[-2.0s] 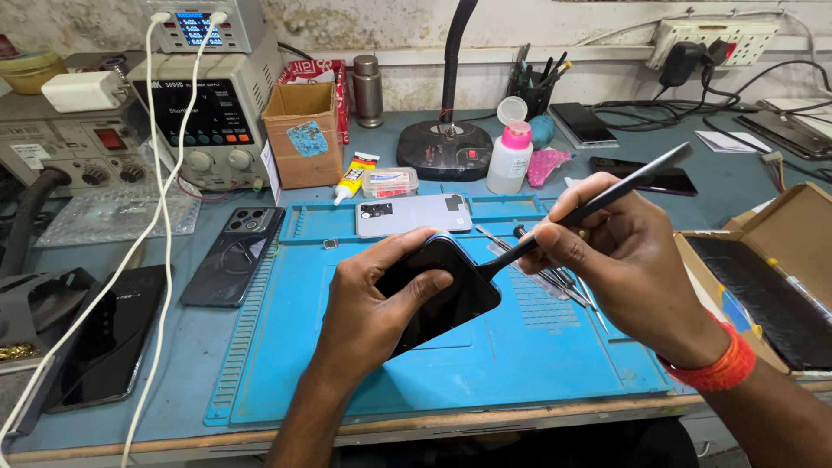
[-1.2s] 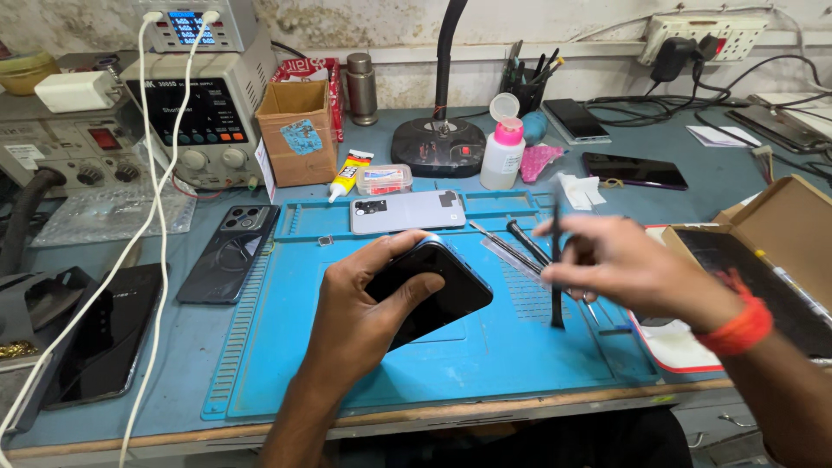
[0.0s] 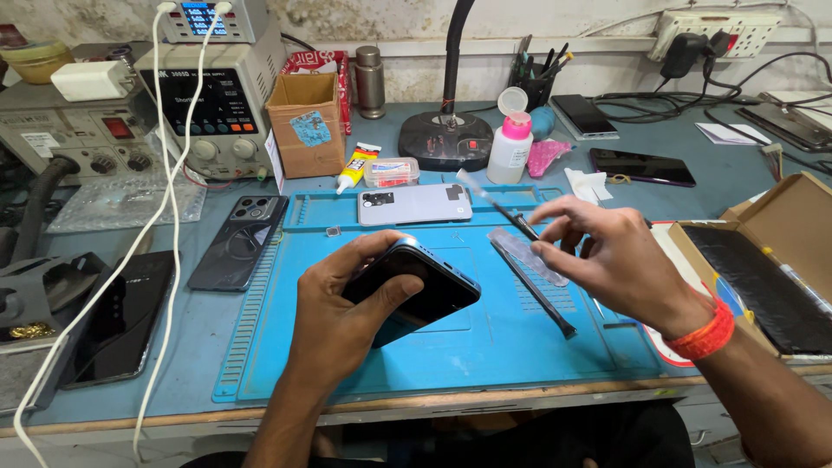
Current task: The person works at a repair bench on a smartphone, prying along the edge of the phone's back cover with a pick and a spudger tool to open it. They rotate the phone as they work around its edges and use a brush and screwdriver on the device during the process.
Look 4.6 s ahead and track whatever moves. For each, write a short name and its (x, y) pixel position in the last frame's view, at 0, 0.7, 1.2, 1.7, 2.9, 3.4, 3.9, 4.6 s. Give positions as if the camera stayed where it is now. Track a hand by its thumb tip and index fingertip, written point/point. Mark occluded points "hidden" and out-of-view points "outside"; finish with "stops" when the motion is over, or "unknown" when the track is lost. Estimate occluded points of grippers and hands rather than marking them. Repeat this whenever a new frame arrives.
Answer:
blue-framed smartphone with black screen: (411, 291) (409, 302) (410, 300) (415, 292) (424, 282) stops
thin black pry tool with metal tips: (520, 224) (529, 253) (642, 282) (643, 268) (593, 337) (632, 296) (596, 341) (604, 321)
left hand: (418, 284)/(406, 242) (415, 300)/(405, 266) (414, 303)/(401, 269) (422, 301)/(410, 269) (439, 281)/(425, 255) (435, 274)/(424, 244) stops
right hand: (544, 252)/(537, 227) (492, 288)/(487, 292) (533, 300)/(550, 286) (520, 290)/(536, 275) (501, 291)/(528, 286) (512, 275)/(535, 263) (502, 287)/(528, 282) (511, 287)/(531, 284)

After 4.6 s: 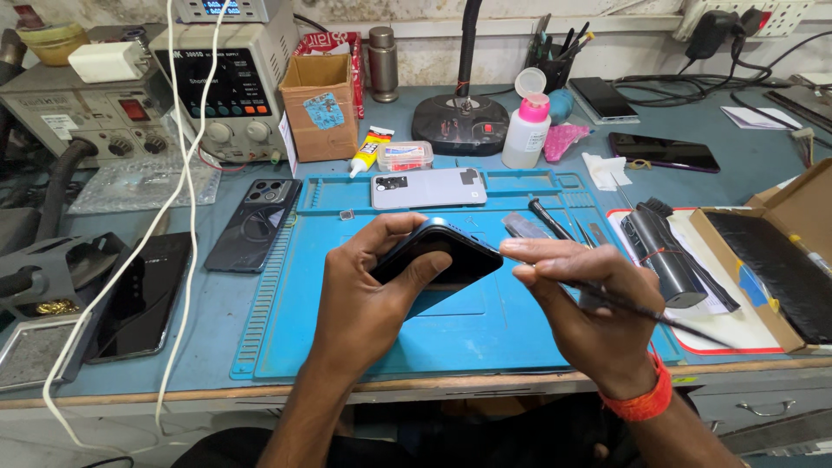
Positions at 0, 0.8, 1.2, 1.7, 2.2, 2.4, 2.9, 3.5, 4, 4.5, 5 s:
blue-framed smartphone with black screen: (435, 260) (429, 355) (436, 359) (442, 358) (447, 353) (439, 341) (442, 333) (448, 279) (453, 292) (451, 289) (448, 282)
thin black pry tool with metal tips: (624, 306) (516, 404) (527, 417) (532, 415) (537, 407) (546, 398) (570, 302) (526, 295) stops
left hand: (448, 261)/(436, 229) (423, 366)/(398, 346) (431, 368)/(396, 359) (437, 366)/(402, 355) (435, 364)/(408, 350) (427, 355)/(398, 338) (431, 339)/(409, 320) (463, 278)/(462, 240) (501, 297)/(505, 257) (495, 293)/(499, 255) (484, 283)/(488, 248)
right hand: (527, 271)/(549, 269) (503, 404)/(522, 406) (518, 416)/(511, 381) (525, 414)/(518, 377) (518, 404)/(525, 387) (524, 399)/(554, 394) (558, 308)/(576, 273) (534, 279)/(518, 266) (540, 312)/(517, 299) (528, 320)/(503, 300) (526, 315)/(498, 285)

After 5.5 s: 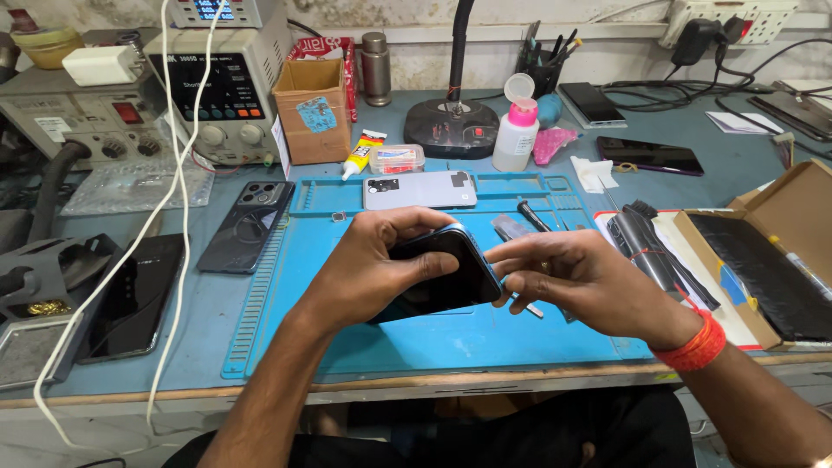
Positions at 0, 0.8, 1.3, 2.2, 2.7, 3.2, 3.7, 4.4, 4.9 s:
blue-framed smartphone with black screen: (429, 277) (438, 303) (445, 300) (451, 298) (454, 301) stops
thin black pry tool with metal tips: (517, 299) (517, 299) (510, 244) (573, 215) (562, 213) stops
left hand: (451, 267)/(457, 236) (472, 311)/(472, 280) (481, 308)/(470, 281) (419, 312)/(401, 290) (419, 314)/(403, 293) stops
right hand: (512, 282)/(486, 260) (518, 288)/(519, 280) (535, 268)/(535, 269) (544, 261)/(541, 251) (538, 267)/(535, 256) stops

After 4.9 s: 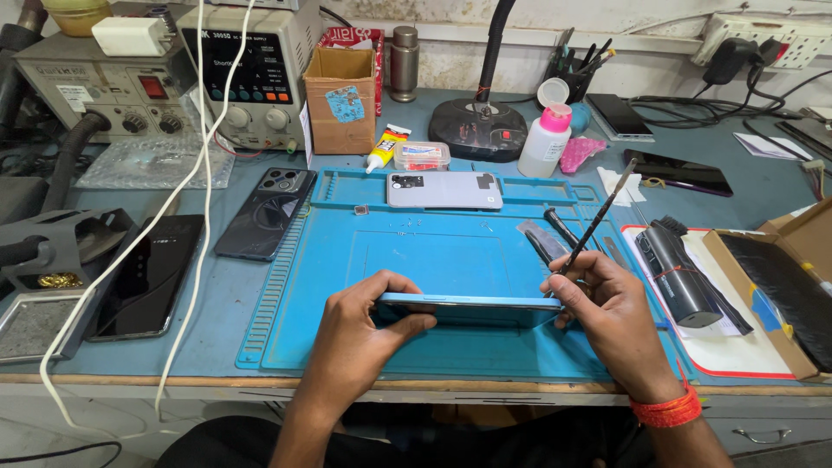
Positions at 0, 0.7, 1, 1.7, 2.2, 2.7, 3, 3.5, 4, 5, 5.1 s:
blue-framed smartphone with black screen: (468, 309) (469, 310) (469, 310) (465, 310) (467, 303) (500, 266) (483, 285) (495, 283) (478, 278) (459, 290) (460, 291)
thin black pry tool with metal tips: (593, 226) (593, 226) (593, 226) (599, 226) (611, 224) (552, 242) (543, 282) (571, 312) stops
left hand: (432, 320)/(416, 298) (433, 321)/(417, 301) (432, 322)/(416, 300) (428, 322)/(412, 300) (437, 314)/(438, 278) (504, 274)/(505, 221) (491, 267)/(475, 186) (495, 291)/(492, 211) (483, 292)/(526, 202) (511, 350)/(525, 264) (513, 348)/(522, 264)
right hand: (556, 280)/(553, 270) (555, 281)/(552, 271) (555, 280)/(552, 271) (562, 266)/(562, 261) (563, 268)/(564, 261) (549, 283)/(552, 266) (541, 292)/(546, 282) (564, 261)/(538, 258) (552, 268)/(528, 249) (531, 285)/(513, 258) (529, 285)/(513, 262)

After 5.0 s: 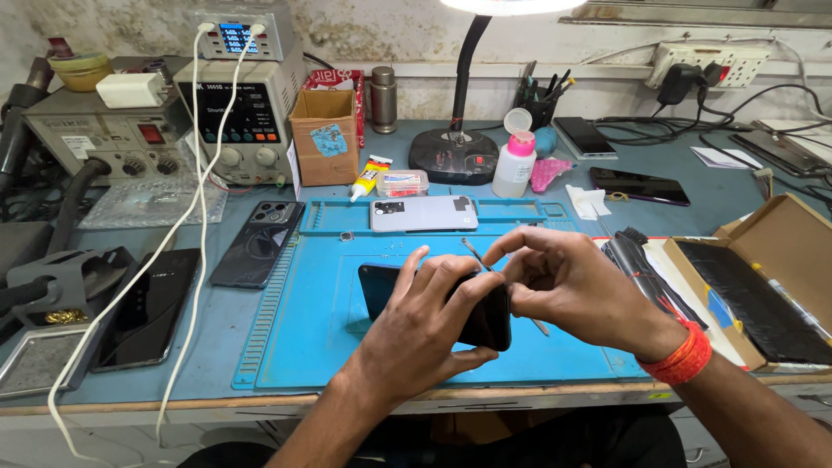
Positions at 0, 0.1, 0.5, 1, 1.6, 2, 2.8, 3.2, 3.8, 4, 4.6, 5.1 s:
blue-framed smartphone with black screen: (439, 304) (440, 305) (461, 285) (452, 288) (446, 291) (461, 293) (465, 299) (465, 298) (446, 275) (455, 283) (451, 301) (458, 283)
left hand: (491, 358)/(496, 276) (493, 356)/(493, 276) (512, 325)/(465, 231) (509, 324)/(434, 245) (508, 320)/(432, 248) (517, 328)/(446, 249) (520, 340)/(458, 257) (517, 340)/(451, 257) (461, 287)/(412, 221) (435, 327)/(414, 277) (425, 302)/(422, 276) (457, 277)/(444, 220)
right hand: (505, 295)/(488, 272) (504, 296)/(488, 276) (493, 249)/(475, 230) (472, 280)/(450, 222) (469, 283)/(447, 214) (468, 270)/(451, 251) (470, 281)/(463, 259) (466, 272)/(448, 262) (496, 249)/(478, 226) (523, 255)/(510, 247) (509, 328)/(487, 304) (501, 322)/(480, 290)

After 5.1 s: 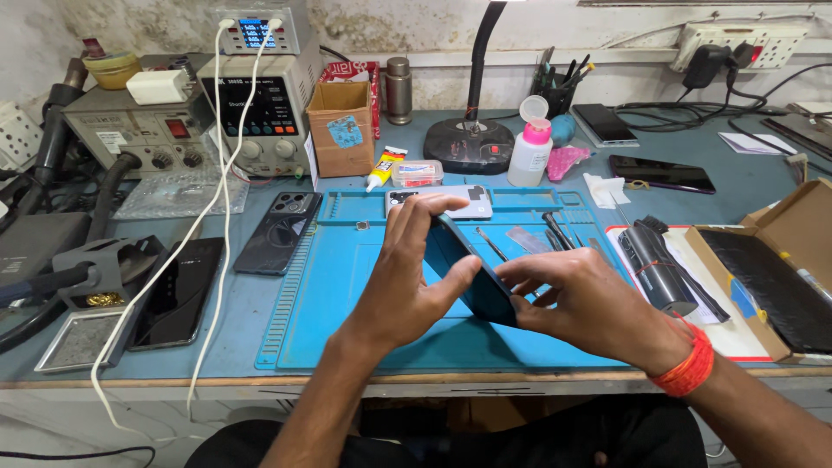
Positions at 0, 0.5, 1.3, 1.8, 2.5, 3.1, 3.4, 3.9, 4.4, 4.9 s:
blue-framed smartphone with black screen: (471, 270) (473, 273) (488, 283) (490, 288) (489, 285) (484, 280) (486, 281) (481, 282) (491, 289) (495, 293)
left hand: (469, 264)/(456, 208) (473, 243)/(459, 226) (477, 243)/(465, 228) (482, 250)/(470, 233) (479, 250)/(465, 233) (481, 251)/(467, 232) (482, 251)/(469, 232) (474, 253)/(455, 238) (490, 255)/(476, 238) (491, 257)/(474, 238)
right hand: (514, 310)/(493, 278) (500, 292)/(475, 240) (514, 291)/(499, 269) (510, 286)/(501, 277) (516, 311)/(499, 280) (513, 301)/(498, 263) (514, 302)/(510, 272) (510, 298)/(501, 275) (516, 302)/(501, 264) (516, 312)/(501, 273)

